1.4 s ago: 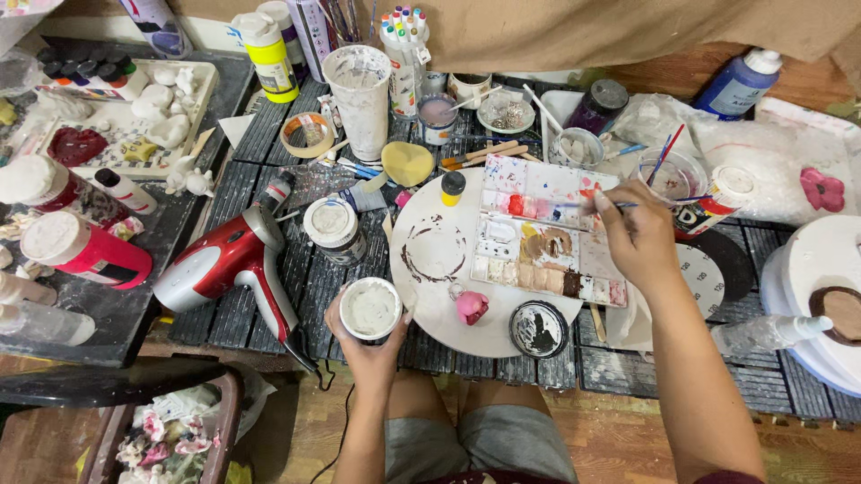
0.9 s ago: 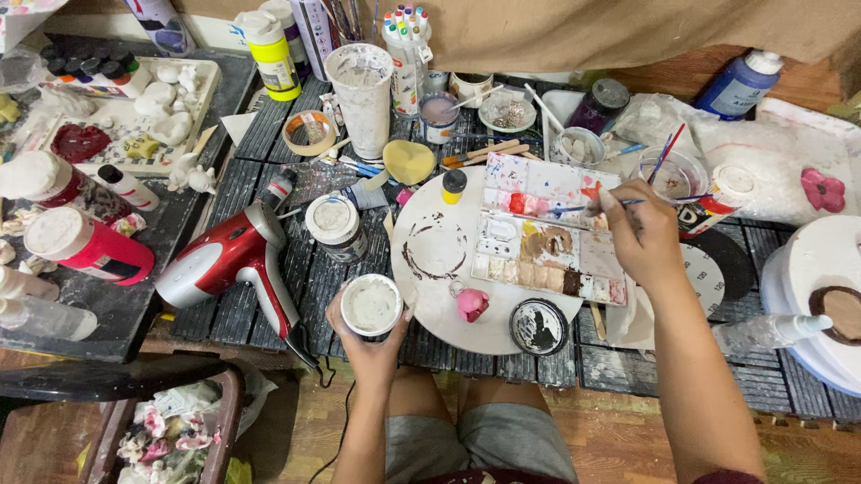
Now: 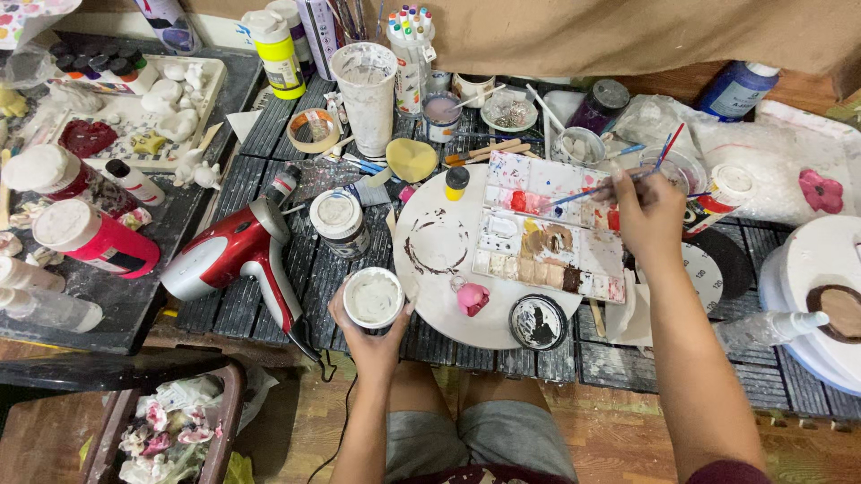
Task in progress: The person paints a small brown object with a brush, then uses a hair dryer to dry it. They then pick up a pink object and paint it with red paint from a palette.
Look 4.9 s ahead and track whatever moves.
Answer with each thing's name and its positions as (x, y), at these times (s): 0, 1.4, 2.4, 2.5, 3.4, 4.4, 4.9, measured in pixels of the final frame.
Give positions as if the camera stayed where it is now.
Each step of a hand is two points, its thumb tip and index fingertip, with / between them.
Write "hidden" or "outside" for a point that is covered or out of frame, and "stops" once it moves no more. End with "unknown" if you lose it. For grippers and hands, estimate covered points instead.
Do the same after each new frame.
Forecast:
white paint jar: (373, 300) (372, 299) (369, 299) (371, 298) (370, 298) (371, 302) (398, 337)
thin blue paintbrush: (600, 188) (592, 197) (596, 197) (590, 191) (593, 222) (587, 235) (587, 235)
left hand: (408, 309)/(349, 282) (406, 309)/(347, 282) (406, 308)/(346, 283) (406, 308)/(346, 282) (403, 312)/(344, 285) (404, 315)/(344, 289) (429, 358)/(362, 319)
right hand: (618, 174)/(615, 181) (604, 188)/(599, 196) (611, 182)/(604, 196) (615, 182)/(606, 191) (627, 239)/(625, 226) (652, 266)/(651, 239) (517, 375)/(585, 329)

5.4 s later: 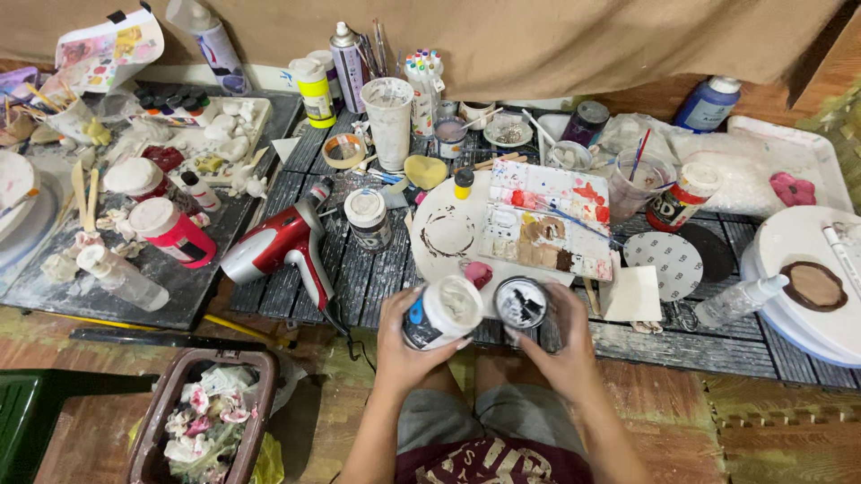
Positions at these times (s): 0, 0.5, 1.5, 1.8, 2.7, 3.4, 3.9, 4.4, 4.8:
white paint jar: (441, 313) (403, 314) (325, 326) (321, 326) (321, 325) (345, 300) (337, 302) (362, 293) (362, 271)
black jar lid: (521, 302) (435, 292) (362, 296) (355, 312) (351, 304) (365, 277) (370, 273) (364, 277) (357, 260)
left hand: (462, 341)/(420, 290) (421, 348)/(383, 286) (261, 312)/(316, 286) (285, 320)/(338, 316) (282, 354)/(312, 306) (295, 311)/(345, 305) (335, 328)/(295, 288) (247, 286)/(231, 262) (165, 180)/(91, 157)
right hand: (515, 334)/(560, 283) (436, 310)/(428, 261) (336, 322)/(319, 273) (319, 336)/(313, 280) (303, 325)/(273, 277) (360, 317)/(350, 244) (355, 298)/(341, 250) (370, 303)/(332, 257) (372, 282)/(325, 252)

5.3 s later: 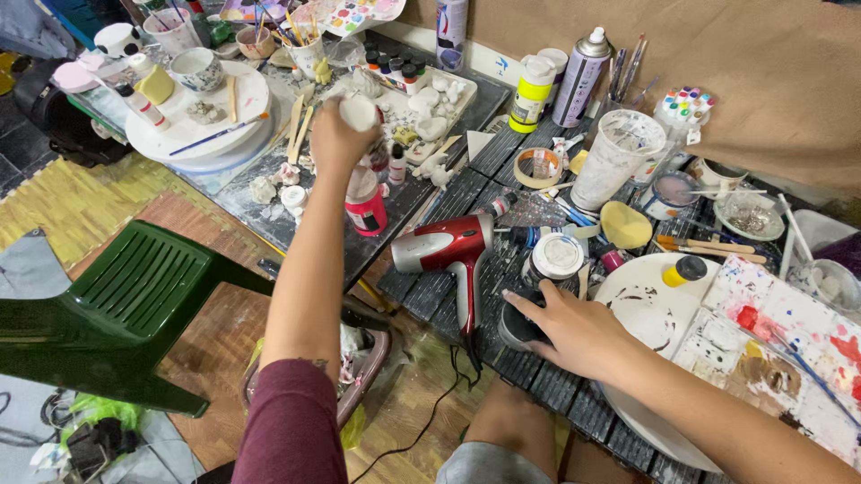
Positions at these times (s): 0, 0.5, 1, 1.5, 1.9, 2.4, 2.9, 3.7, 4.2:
dark red paint jar: (365, 137) (470, 191) (605, 297) (713, 316) (713, 300) (708, 327) outside (666, 442) (609, 409)
white jar lid with red inside: (359, 117) (457, 151) (620, 248) (759, 276) (751, 272) (766, 300) outside outside outside
white round plaster piece: (357, 112) (453, 142) (491, 192) (435, 185) (479, 178) (485, 196) stops
left hand: (378, 126)/(342, 98) (462, 181)/(449, 104) (508, 236)/(487, 149) (449, 197)/(420, 172) (477, 199)/(463, 156) (590, 288)/(589, 236) outside/(741, 440) (579, 398)/(609, 397) (531, 365)/(579, 367)
right hand: (534, 349)/(503, 290) (511, 311)/(552, 236) (567, 298)/(602, 234) (674, 331)/(698, 266) (673, 328)/(703, 267) (678, 332)/(698, 294) outside outside outside

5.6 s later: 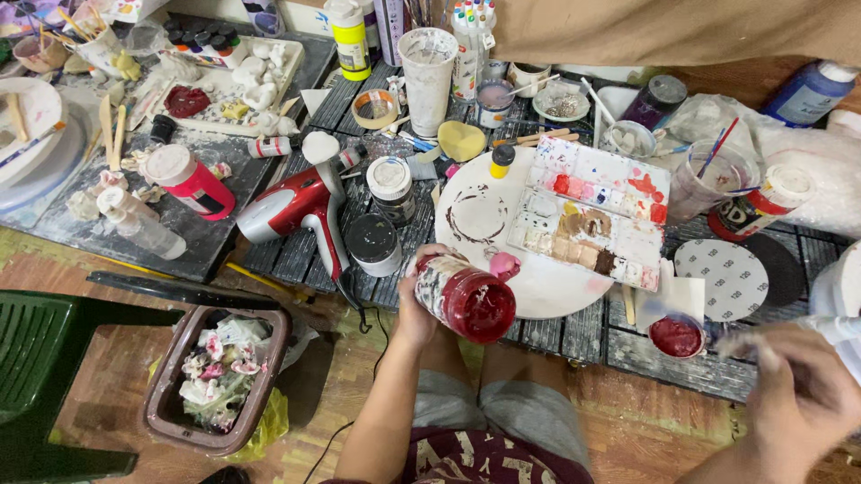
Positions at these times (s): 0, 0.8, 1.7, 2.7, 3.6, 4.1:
thin blue paintbrush: (713, 336) (571, 348) (651, 212) (613, 209) (613, 208) (624, 157)
dark red paint jar: (461, 297) (475, 309) (454, 298) (454, 299) (452, 297) (441, 293)
left hand: (409, 272)/(446, 253) (418, 277)/(448, 260) (407, 282)/(432, 266) (408, 283)/(434, 267) (411, 281)/(435, 265) (398, 275)/(430, 261)
right hand: (765, 356)/(759, 360) (616, 365)/(624, 357) (720, 249)/(721, 253) (657, 231)/(662, 226) (646, 208)/(649, 198) (634, 148)/(623, 156)

